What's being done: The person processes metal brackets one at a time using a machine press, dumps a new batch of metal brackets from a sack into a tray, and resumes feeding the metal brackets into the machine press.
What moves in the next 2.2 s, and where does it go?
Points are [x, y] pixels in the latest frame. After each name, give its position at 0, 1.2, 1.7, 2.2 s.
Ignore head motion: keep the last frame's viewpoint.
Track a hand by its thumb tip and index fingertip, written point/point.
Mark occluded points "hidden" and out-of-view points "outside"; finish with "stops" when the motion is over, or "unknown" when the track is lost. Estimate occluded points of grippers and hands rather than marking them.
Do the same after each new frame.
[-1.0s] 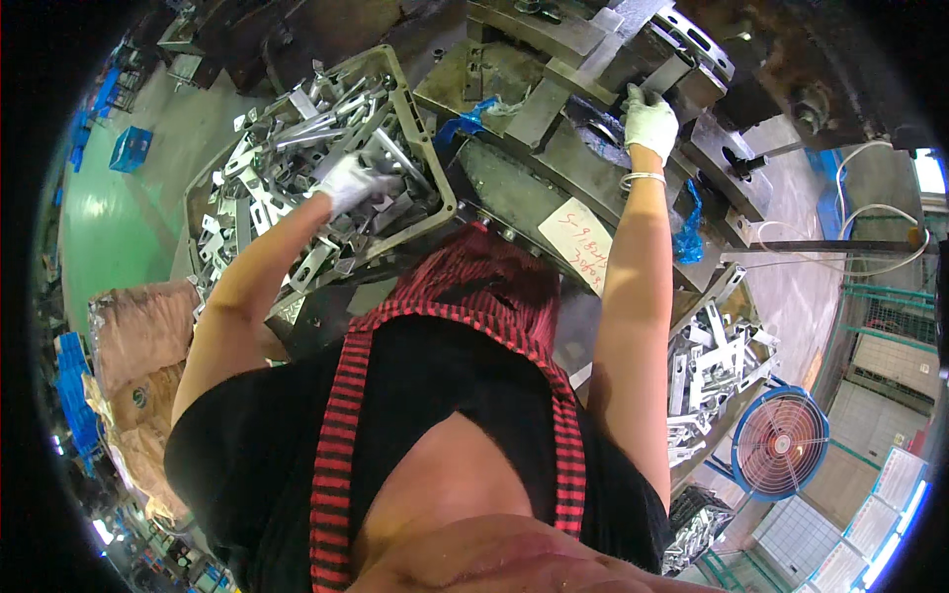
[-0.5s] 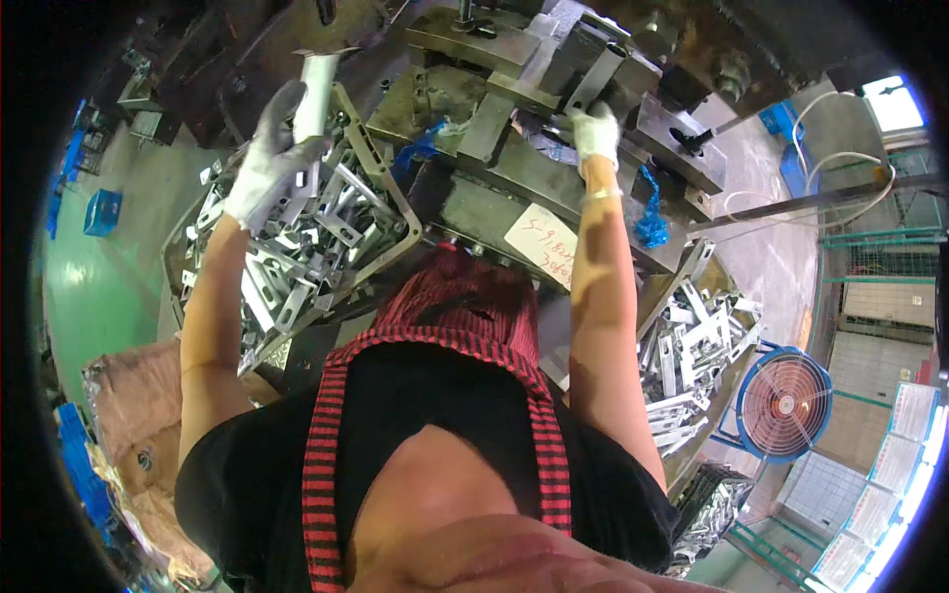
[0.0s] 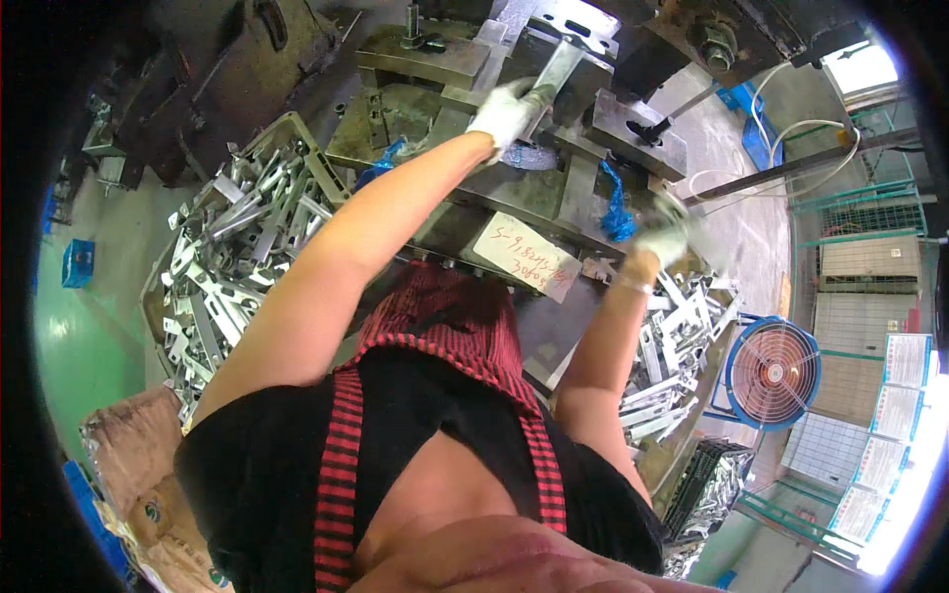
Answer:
silver metal bracket: [553, 74] [552, 83] [573, 95] [659, 241]
silver metal bracket: hidden hidden [259, 155] [537, 84]
left hand: [553, 92]/[553, 94] [324, 255]/[318, 243] [260, 170]/[269, 192] [530, 103]/[527, 90]
right hand: [670, 203]/[664, 190] [531, 103]/[537, 111] [531, 106]/[540, 104] [690, 242]/[682, 227]

